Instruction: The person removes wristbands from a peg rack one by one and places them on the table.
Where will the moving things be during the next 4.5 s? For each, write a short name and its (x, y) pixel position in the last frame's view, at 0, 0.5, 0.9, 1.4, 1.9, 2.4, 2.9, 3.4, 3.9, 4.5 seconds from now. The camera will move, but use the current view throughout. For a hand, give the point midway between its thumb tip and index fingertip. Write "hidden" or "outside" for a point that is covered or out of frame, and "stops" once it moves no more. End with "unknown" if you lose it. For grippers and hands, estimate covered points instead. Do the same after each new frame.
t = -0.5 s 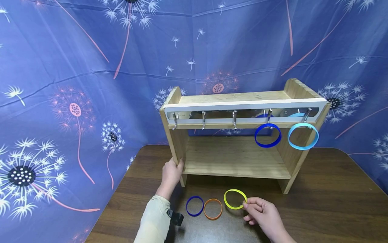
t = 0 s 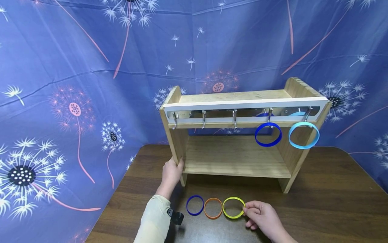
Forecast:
right hand: (248, 211) (248, 213) (248, 215) (252, 210) (255, 201) (258, 188) (262, 180) (266, 171) (269, 162) (271, 156)

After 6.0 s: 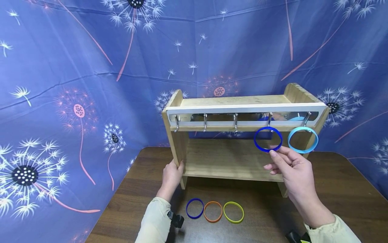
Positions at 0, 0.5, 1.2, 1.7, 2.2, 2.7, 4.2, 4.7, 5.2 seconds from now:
dark blue wristband: (268, 139) (268, 139) (269, 140) (268, 147) (262, 159) (259, 169) (261, 201) (259, 210) (256, 214)
right hand: (276, 152) (278, 151) (281, 151) (280, 158) (275, 169) (274, 179) (276, 208) (274, 214) (270, 220)

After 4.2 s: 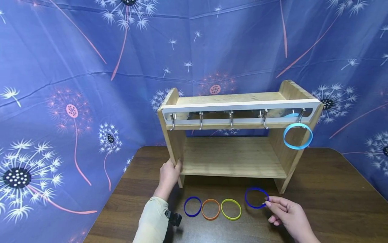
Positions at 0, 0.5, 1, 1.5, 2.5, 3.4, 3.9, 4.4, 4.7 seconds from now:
dark blue wristband: (257, 198) (255, 207) (252, 211) stops
right hand: (272, 205) (270, 211) (267, 216) (268, 219) (279, 194) (290, 175) (300, 162) (304, 153) (306, 151)

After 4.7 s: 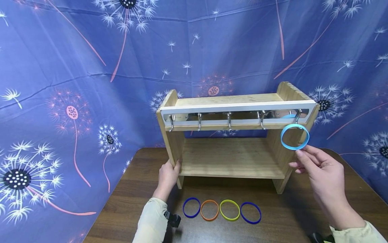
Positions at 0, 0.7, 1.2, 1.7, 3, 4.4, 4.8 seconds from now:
light blue wristband: (295, 137) (296, 137) (299, 136) (295, 145) (283, 177) (273, 207) (272, 212)
right hand: (303, 151) (309, 149) (316, 147) (315, 153) (301, 184) (290, 210) (291, 216)

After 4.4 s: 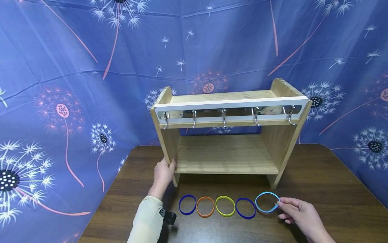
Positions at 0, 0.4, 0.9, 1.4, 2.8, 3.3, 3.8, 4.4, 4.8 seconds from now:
yellow wristband: (226, 206) (226, 206) (226, 206) (226, 206) (226, 206) (226, 206) (226, 206) (227, 207) (233, 151)
light blue wristband: (267, 202) (267, 207) (267, 210) (267, 210) (267, 210) (267, 210) (267, 210) (267, 211) (283, 187)
left hand: (176, 162) (176, 162) (177, 162) (176, 162) (181, 185) (186, 187) unknown
right hand: (284, 205) (284, 211) (283, 214) (285, 210) (280, 184) (276, 186) (277, 189) (274, 224) (286, 196)

